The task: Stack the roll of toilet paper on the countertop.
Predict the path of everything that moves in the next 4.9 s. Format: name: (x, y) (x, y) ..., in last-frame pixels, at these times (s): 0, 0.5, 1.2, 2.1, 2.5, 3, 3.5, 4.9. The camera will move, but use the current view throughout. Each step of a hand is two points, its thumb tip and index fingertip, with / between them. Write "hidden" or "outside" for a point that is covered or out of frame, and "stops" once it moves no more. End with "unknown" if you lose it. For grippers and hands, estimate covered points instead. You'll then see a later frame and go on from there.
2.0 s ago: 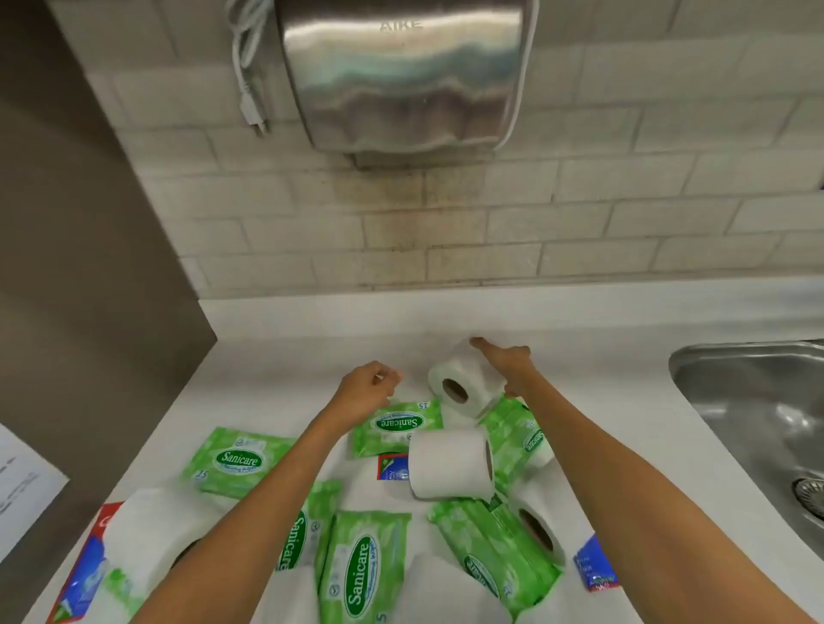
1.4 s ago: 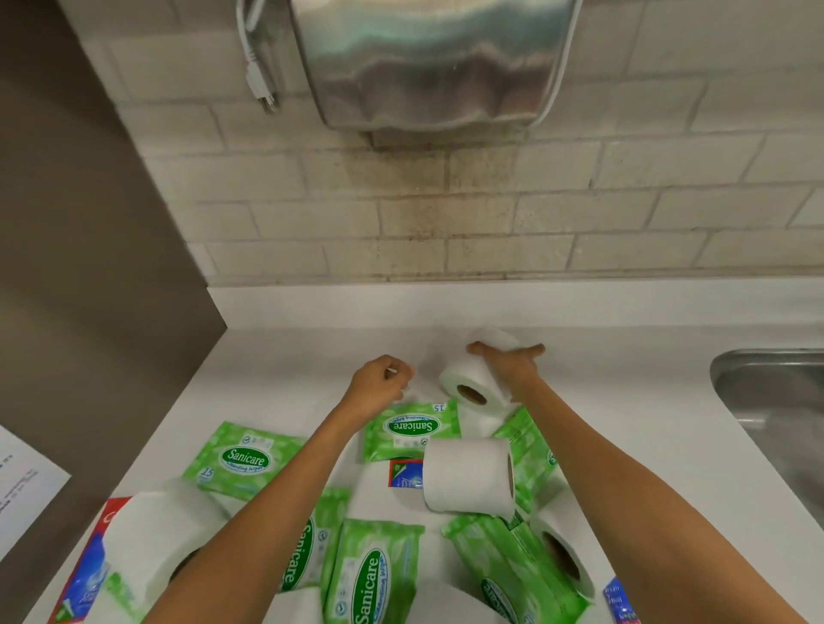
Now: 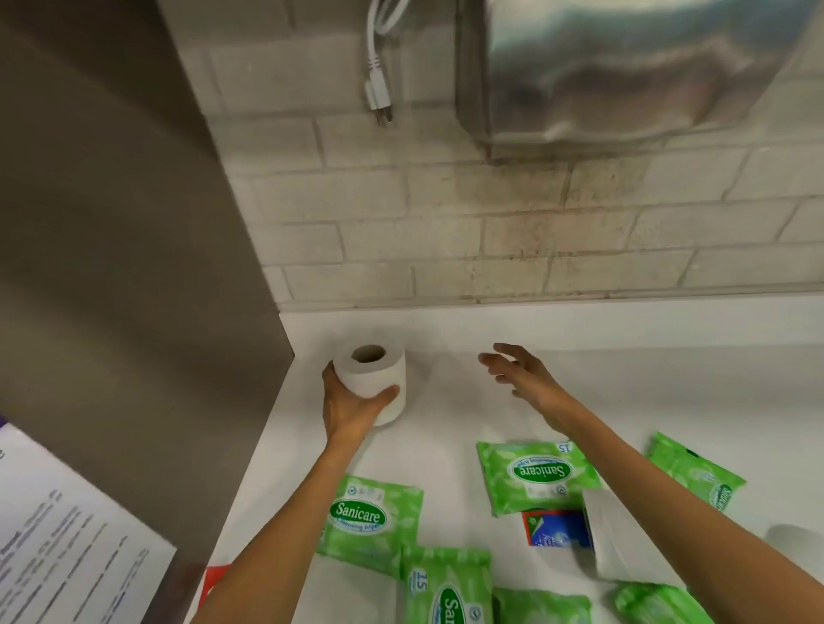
white toilet paper roll: (371, 380) (364, 359) stops
white toilet paper roll: outside outside outside outside outside outside outside (433, 424)
left hand: (397, 387)/(338, 359) (388, 373)/(332, 347) (391, 376)/(319, 352) (329, 496)/(333, 478) (373, 585)/(377, 575) outside outside (441, 442)/(420, 390)
right hand: (480, 357)/(488, 347) (477, 355)/(483, 347) (485, 352)/(491, 347) (396, 489)/(404, 477) (434, 562)/(450, 543) outside outside (440, 430)/(434, 395)

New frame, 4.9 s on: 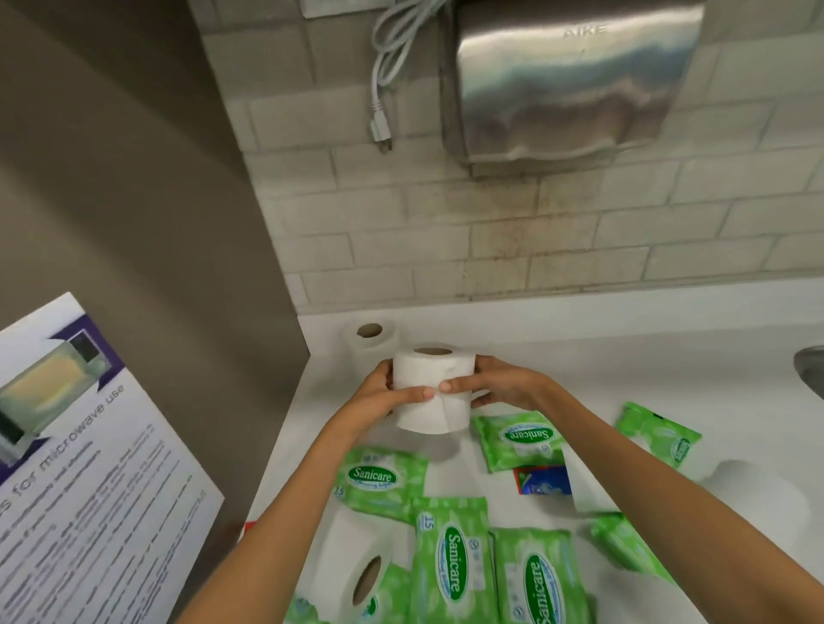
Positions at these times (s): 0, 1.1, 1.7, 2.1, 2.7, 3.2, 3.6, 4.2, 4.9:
white toilet paper roll: (433, 389) (425, 348) (422, 342) stops
white toilet paper roll: (644, 602) (644, 602) (644, 602) (644, 602) (644, 602) outside outside (561, 509) (452, 418)
left hand: (439, 394)/(421, 361) (362, 349)/(362, 335) (360, 351)/(360, 336) (393, 348)/(387, 339) (504, 447)/(498, 435) (669, 589)/(571, 532) outside/(595, 555) (613, 525)/(534, 467) (446, 403)/(446, 398)
right hand: (438, 389)/(433, 365) (410, 364)/(442, 331) (405, 358)/(449, 327) (439, 344)/(463, 332) (572, 412)/(577, 404) (607, 464)/(605, 451) (634, 493)/(625, 479) (593, 432)/(568, 445) (459, 413)/(447, 414)

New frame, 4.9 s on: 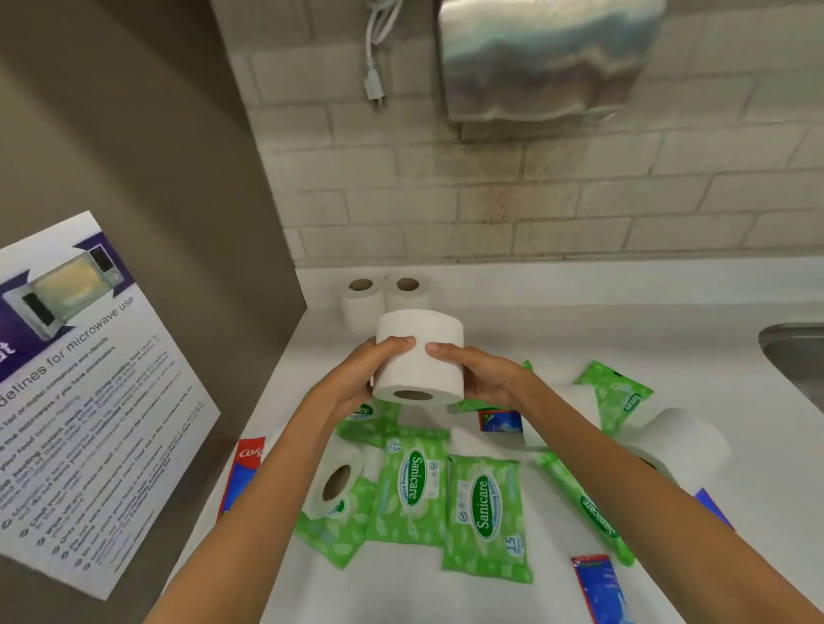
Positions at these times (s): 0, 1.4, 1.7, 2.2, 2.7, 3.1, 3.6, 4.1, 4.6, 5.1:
white toilet paper roll: (420, 356) (358, 264) stops
white toilet paper roll: (328, 476) (328, 476) (328, 476) (328, 476) (328, 476) (328, 476) (318, 459) (367, 377) (409, 333) (408, 283)
left hand: (414, 341)/(416, 339) (320, 313)/(315, 304) (328, 315)/(323, 306) (330, 318)/(323, 309) (344, 344)/(334, 338) (294, 401)/(286, 399) (260, 437)/(259, 444) (341, 386)/(347, 394) (403, 348)/(388, 338) (400, 301)/(381, 272)
right hand: (425, 351)/(418, 355) (337, 272)/(372, 246) (336, 281)/(372, 245) (335, 278)/(386, 236) (365, 317)/(380, 313) (315, 406)/(343, 415) (282, 472)/(306, 446) (356, 371)/(361, 379) (398, 325)/(409, 325) (399, 287)/(407, 275)

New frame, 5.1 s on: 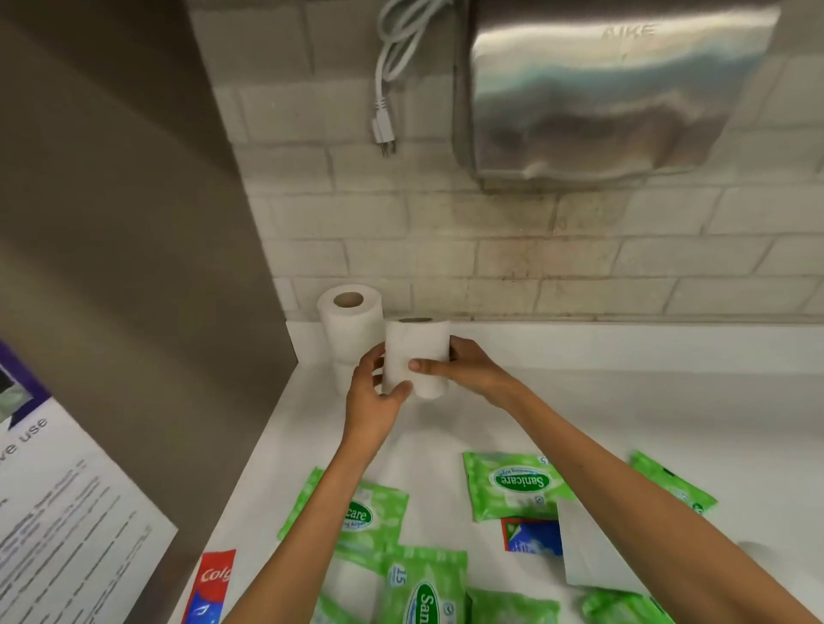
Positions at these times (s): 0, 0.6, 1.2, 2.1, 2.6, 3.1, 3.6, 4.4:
white toilet paper roll: (417, 356) (423, 322) (417, 322) stops
white toilet paper roll: (595, 551) (595, 551) (595, 551) (595, 551) (610, 541) (616, 533) (522, 456) (342, 271)
left hand: (408, 381)/(385, 343) (375, 390)/(372, 365) (374, 401)/(370, 378) (445, 424)/(439, 405) (617, 567)/(598, 483) (613, 587)/(615, 482) (544, 481)/(494, 419) (367, 272)/(315, 251)
right hand: (408, 366)/(417, 346) (403, 334)/(433, 302) (401, 337)/(430, 303) (500, 387)/(512, 379) (642, 475)/(643, 467) (665, 487)/(663, 477) (578, 437)/(570, 439) (407, 349)/(402, 351)

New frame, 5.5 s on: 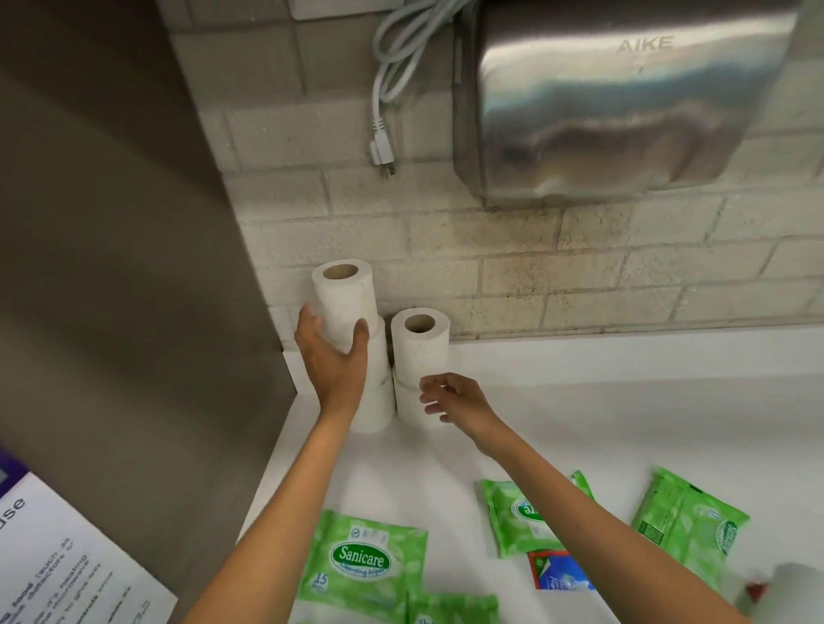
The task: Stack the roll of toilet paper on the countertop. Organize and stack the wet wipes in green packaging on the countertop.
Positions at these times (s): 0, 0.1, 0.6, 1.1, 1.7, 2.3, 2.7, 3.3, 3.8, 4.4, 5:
white toilet paper roll: (792, 598) (792, 598) (792, 598) outside (783, 561) (544, 429) (464, 372) (425, 287) (418, 293) stops
left hand: (364, 322)/(311, 304) (386, 350)/(368, 333) (628, 502)/(627, 510) (753, 593)/(737, 592) (691, 556)/(686, 557) (545, 462)/(513, 422) (465, 401)/(435, 363) (380, 371)/(371, 353) (382, 383)/(374, 366) (384, 387)/(375, 371) (439, 437)/(433, 418)
right hand: (423, 382)/(418, 384) (438, 387)/(434, 388) (705, 489)/(696, 484) (813, 597)/outside (771, 547)/(794, 558) (531, 435)/(549, 410) (455, 387)/(470, 347) (405, 302)/(436, 269) (400, 307)/(429, 276) (403, 309)/(432, 276) (492, 398)/(498, 385)

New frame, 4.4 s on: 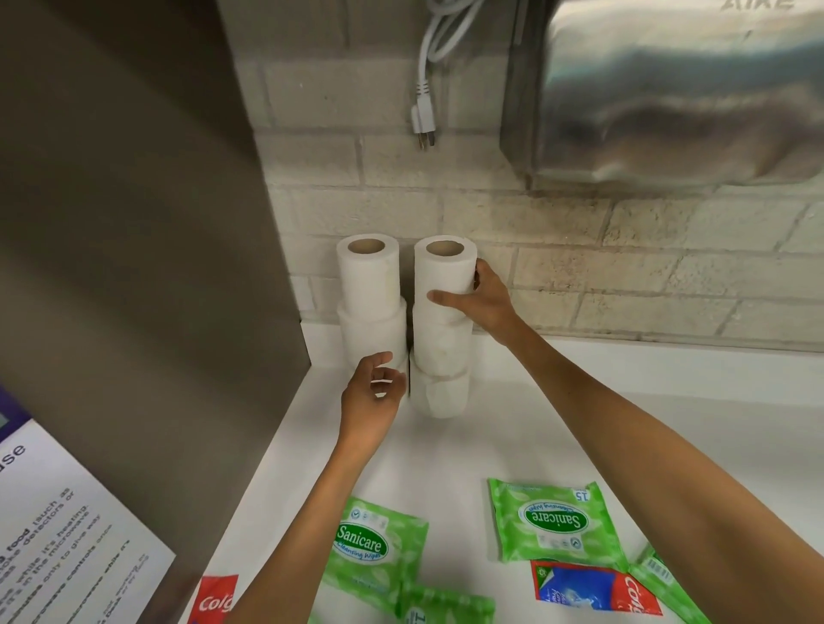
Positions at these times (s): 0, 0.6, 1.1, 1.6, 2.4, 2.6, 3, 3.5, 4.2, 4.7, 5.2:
green Sanicare wet wipes pack: (554, 521) (554, 521) (554, 521) (550, 520) (595, 463) (638, 451) (650, 425) (640, 422) (640, 418) (655, 426) (655, 426)
left hand: (398, 371)/(391, 352) (450, 429)/(446, 408) (527, 547)/(505, 517) (520, 519)/(485, 507) (599, 484)/(586, 480) (651, 476)/(640, 470) (588, 500)/(591, 501) (577, 504)/(580, 496) (585, 517)/(586, 508) (635, 556)/(621, 536) outside
right hand: (426, 292)/(460, 260) (511, 395)/(518, 382) (587, 519)/(591, 490) (584, 513)/(593, 490) (619, 460)/(611, 448) (635, 462)/(630, 460) (661, 424)/(654, 428) (645, 424)/(662, 412) (643, 450)/(664, 408) (685, 474)/(685, 444) outside

